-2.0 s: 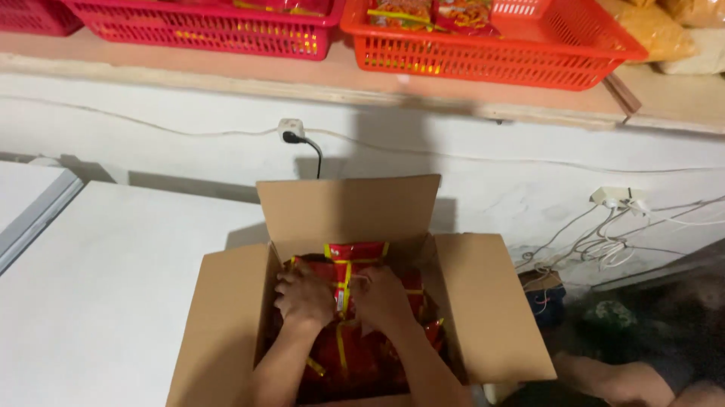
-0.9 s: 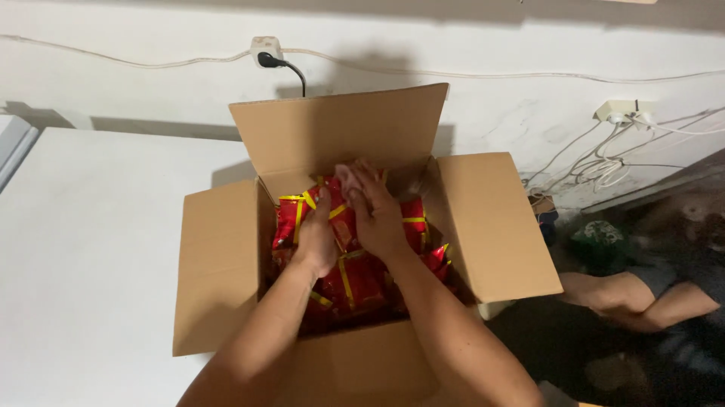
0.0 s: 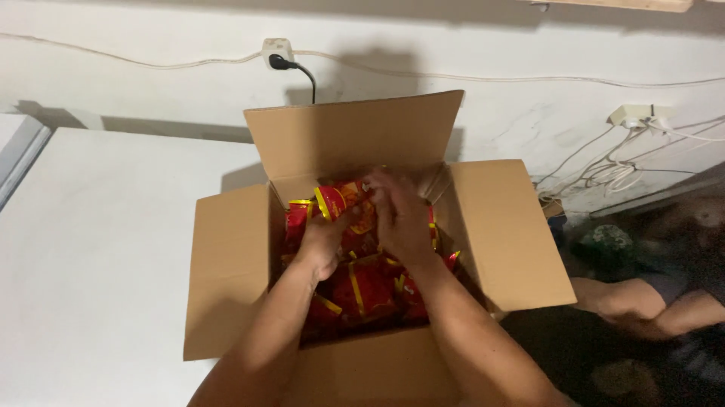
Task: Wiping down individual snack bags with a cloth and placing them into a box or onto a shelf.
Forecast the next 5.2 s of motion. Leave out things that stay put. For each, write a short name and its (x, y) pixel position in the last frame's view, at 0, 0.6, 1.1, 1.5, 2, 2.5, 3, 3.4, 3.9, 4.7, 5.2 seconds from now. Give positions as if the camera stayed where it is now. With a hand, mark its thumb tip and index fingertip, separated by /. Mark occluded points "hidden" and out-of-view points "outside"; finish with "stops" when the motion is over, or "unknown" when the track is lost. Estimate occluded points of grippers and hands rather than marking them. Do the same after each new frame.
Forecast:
pink cloth: (377, 181) (429, 187) (412, 188) (399, 188) (444, 188) (545, 128) outside outside outside outside outside
red and yellow snack bag: (350, 213) (360, 210) (368, 208) (381, 238) (399, 231) (482, 152) outside outside outside outside outside
left hand: (355, 208)/(362, 208) (327, 199)/(350, 193) (339, 197)/(360, 203) (378, 229)/(382, 225) (392, 225)/(392, 216) (480, 148)/(483, 131) outside outside outside outside outside
right hand: (384, 188)/(380, 173) (392, 181)/(391, 182) (402, 174)/(386, 177) (402, 182)/(402, 188) (442, 180)/(431, 201) (517, 150)/(519, 133) outside outside outside outside outside

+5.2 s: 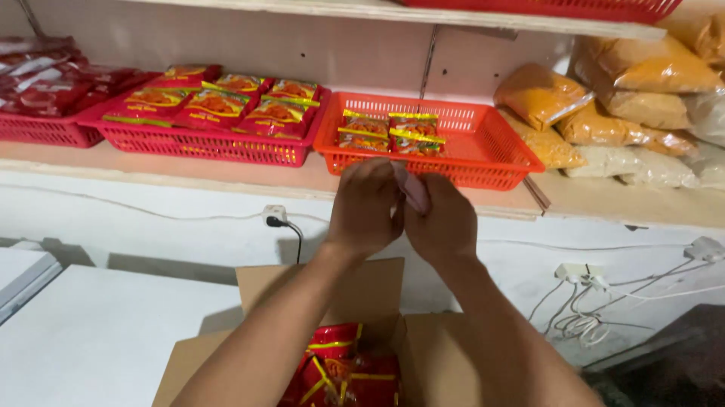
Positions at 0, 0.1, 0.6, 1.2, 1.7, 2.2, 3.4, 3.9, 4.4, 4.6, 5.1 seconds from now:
pink cloth: (411, 188) (396, 234) (351, 365) (361, 348) (340, 362) (353, 329) (297, 379) (316, 336) (328, 350) (347, 406) outside
red and yellow snack bag: hidden hidden (330, 385) (328, 388) (310, 368) (316, 365) (293, 357) (318, 360) (296, 346) (315, 375) (319, 371)
left hand: (403, 205)/(401, 188) (385, 252)/(386, 236) outside/(321, 374) (299, 354)/(318, 361) (314, 379)/(322, 361) (300, 353)/(321, 363) (282, 342)/(298, 359) (318, 351)/(323, 357) (285, 343)/(302, 332) (300, 354)/(318, 337) (311, 361)/(321, 360)
right hand: (413, 196)/(416, 182) (392, 239)/(397, 229) (345, 401)/(346, 351) (355, 359)/(344, 348) (353, 352)/(344, 337) (355, 333)/(358, 318) (302, 385)/(290, 365) (325, 348)/(320, 331) (319, 355)/(324, 342) (333, 349)/(333, 335) (356, 333)/(331, 339)

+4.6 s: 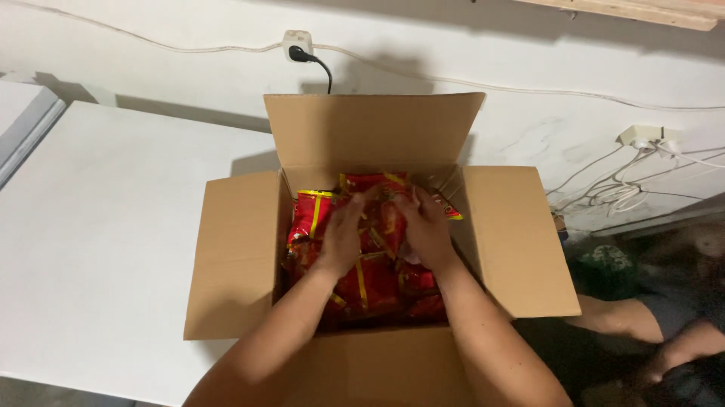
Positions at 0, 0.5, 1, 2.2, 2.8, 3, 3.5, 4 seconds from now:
pink cloth: (412, 251) (405, 261) (410, 258) outside outside outside outside (573, 52)
red and yellow snack bag: (383, 220) (385, 217) (381, 210) outside outside outside outside outside
left hand: (365, 200)/(378, 186) (376, 207)/(380, 209) (377, 210)/(376, 201) outside outside outside outside (546, 84)/(543, 69)
right hand: (400, 197)/(396, 184) (424, 183)/(392, 189) (400, 202)/(394, 207) outside outside outside outside (546, 47)/(580, 4)

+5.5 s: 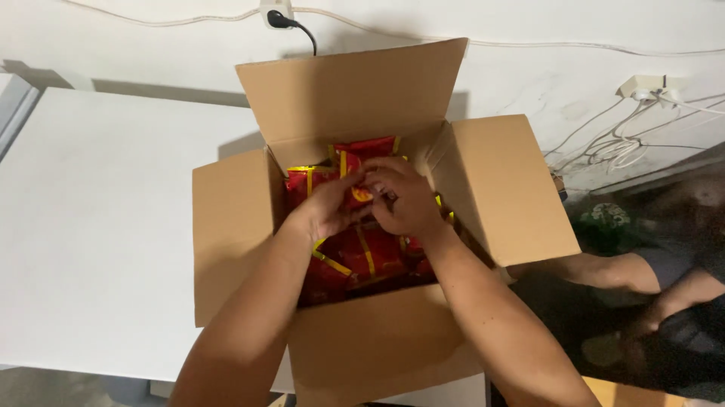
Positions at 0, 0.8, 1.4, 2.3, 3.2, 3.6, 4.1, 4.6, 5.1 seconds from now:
pink cloth: (383, 194) (414, 149) (417, 200) (342, 170) (416, 220) (414, 225) (435, 198) outside outside
red and yellow snack bag: (360, 188) (374, 183) (375, 172) (347, 178) (376, 183) (378, 187) (395, 158) outside outside
left hand: (356, 169)/(371, 174) (351, 163)/(380, 164) (336, 162)/(362, 160) (321, 170)/(348, 161) (369, 184)/(369, 181) (370, 185)/(375, 183) (392, 168)/(387, 161) outside outside
right hand: (378, 196)/(370, 181) (427, 152)/(421, 142) (425, 151)/(416, 151) (355, 199)/(336, 187) (390, 181)/(413, 201) (393, 182)/(403, 208) (425, 168)/(422, 171) outside outside

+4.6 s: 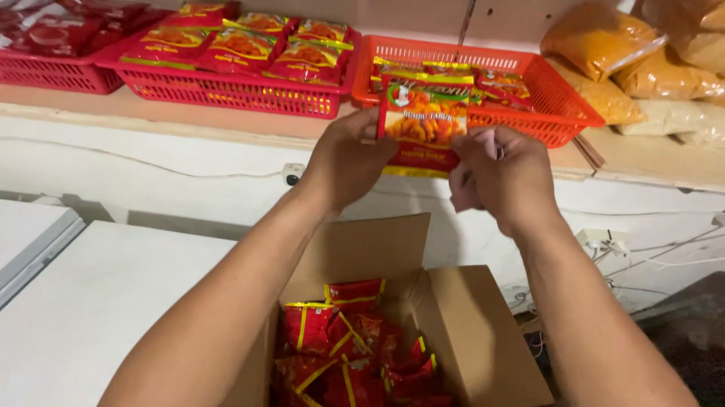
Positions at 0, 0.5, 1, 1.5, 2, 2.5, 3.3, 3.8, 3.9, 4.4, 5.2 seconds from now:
pink cloth: (469, 181) (457, 89) (444, 89) (425, 144) (406, 202) (385, 262) (399, 286) (343, 310) (347, 313) (359, 300) (369, 290)
red and yellow snack bag: (424, 124) (425, 49) (420, 55) (409, 67) (400, 67) stops
red and yellow snack bag: (355, 295) (355, 295) (355, 295) (355, 295) (355, 295) (355, 296) (357, 298) (337, 294) (329, 296) (344, 319) (352, 320)
left hand: (395, 144)/(407, 117) (396, 55)/(403, 40) (399, 57)/(394, 53) (395, 89)/(395, 79) (411, 35)/(419, 23) (371, 271)/(373, 265) (339, 295)/(338, 286) (329, 293)/(348, 300) (334, 295)/(351, 298) (348, 345)/(358, 337) (345, 307)/(351, 292)
right hand: (458, 138)/(460, 151) (447, 59)/(448, 70) (436, 60)/(442, 65) (428, 87)/(420, 62) (470, 18)/outside (378, 255)/(378, 248) (405, 281)/(406, 279) (338, 310)/(349, 299) (356, 307)/(364, 296) (358, 296)/(371, 289) (366, 304)/(362, 298)

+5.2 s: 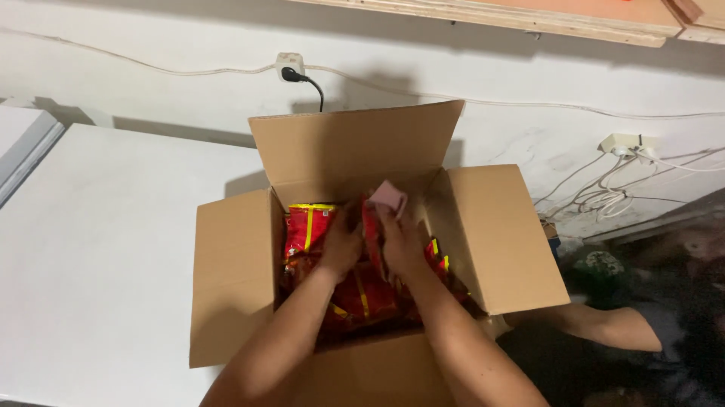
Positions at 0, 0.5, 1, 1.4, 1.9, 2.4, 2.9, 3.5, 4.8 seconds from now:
pink cloth: (387, 200) (410, 199) (351, 224) (419, 210) (372, 200) (427, 200) (408, 256) (536, 12) outside
red and yellow snack bag: (370, 232) (370, 238) (346, 213) (380, 209) (352, 218) (385, 199) (396, 209) outside outside
left hand: (362, 218)/(366, 203) (365, 213)/(388, 220) (318, 200)/(347, 198) (349, 198)/(373, 195) (359, 210)/(369, 212) (354, 205)/(376, 199) (384, 219)/(392, 213) outside outside
right hand: (386, 215)/(379, 209) (412, 192)/(417, 182) (349, 236)/(346, 211) (402, 202)/(394, 208) (376, 213)/(387, 186) (401, 197)/(407, 180) (428, 190)/(423, 182) outside outside

